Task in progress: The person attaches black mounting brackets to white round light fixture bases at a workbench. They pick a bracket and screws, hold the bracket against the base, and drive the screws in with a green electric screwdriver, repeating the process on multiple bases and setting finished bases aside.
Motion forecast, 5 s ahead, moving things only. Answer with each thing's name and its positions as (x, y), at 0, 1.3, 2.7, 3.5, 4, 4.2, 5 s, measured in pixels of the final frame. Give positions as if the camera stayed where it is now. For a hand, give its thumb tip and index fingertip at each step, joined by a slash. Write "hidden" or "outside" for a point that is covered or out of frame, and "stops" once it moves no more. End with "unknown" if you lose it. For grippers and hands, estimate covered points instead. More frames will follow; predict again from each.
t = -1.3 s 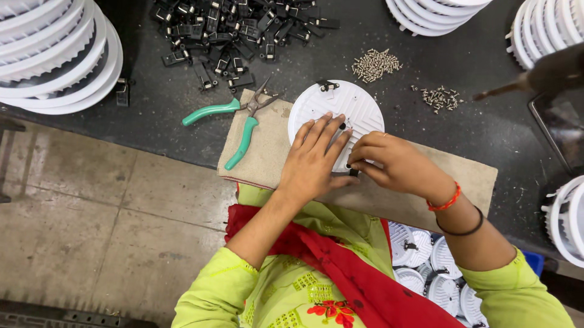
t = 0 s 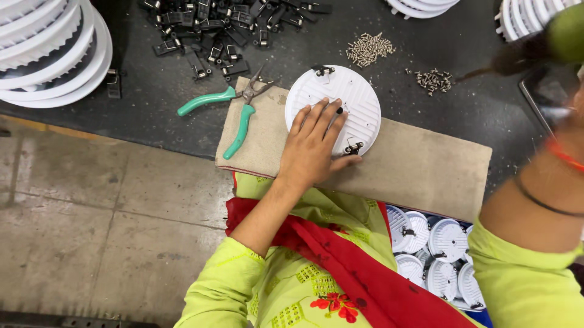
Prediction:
white round light fixture base: (333, 111) (338, 111) (338, 110) (339, 109) (340, 108) (340, 109) (329, 125)
green electric screwdriver: (557, 40) (487, 156) (478, 138) (469, 128) (474, 139) (470, 131) (534, 105)
left hand: (356, 160)/(344, 113) (365, 163)/(352, 114) (368, 163)/(354, 113) (366, 163)/(354, 113) (366, 162)/(355, 113) (363, 159)/(352, 113) (314, 91)/(312, 81)
right hand: (529, 60)/(565, 40) (458, 143)/(485, 117) (434, 125)/(457, 110) (411, 121)/(434, 104) (407, 135)/(432, 121) (410, 126)/(430, 113) outside

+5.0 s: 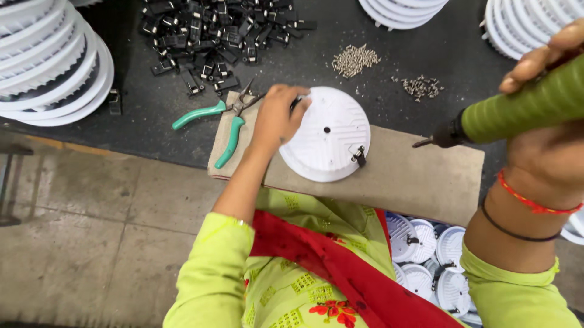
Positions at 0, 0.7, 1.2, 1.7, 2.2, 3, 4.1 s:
white round light fixture base: (324, 134) (323, 127) (319, 124) (320, 124) (320, 123) (322, 123) (338, 153)
green electric screwdriver: (520, 108) (470, 129) (461, 139) (457, 148) (458, 126) (459, 132) (512, 12)
left hand: (308, 102)/(306, 92) (324, 90)/(322, 77) (346, 165)/(335, 154) (346, 167)/(337, 157) (348, 165)/(337, 154) (351, 166)/(343, 150) (325, 181)/(320, 129)
right hand: outside/(555, 59) (563, 179)/(481, 104) (552, 192)/(464, 115) (533, 196)/(449, 125) (553, 161)/(453, 105) (548, 164)/(444, 122) (392, 173)/(407, 122)

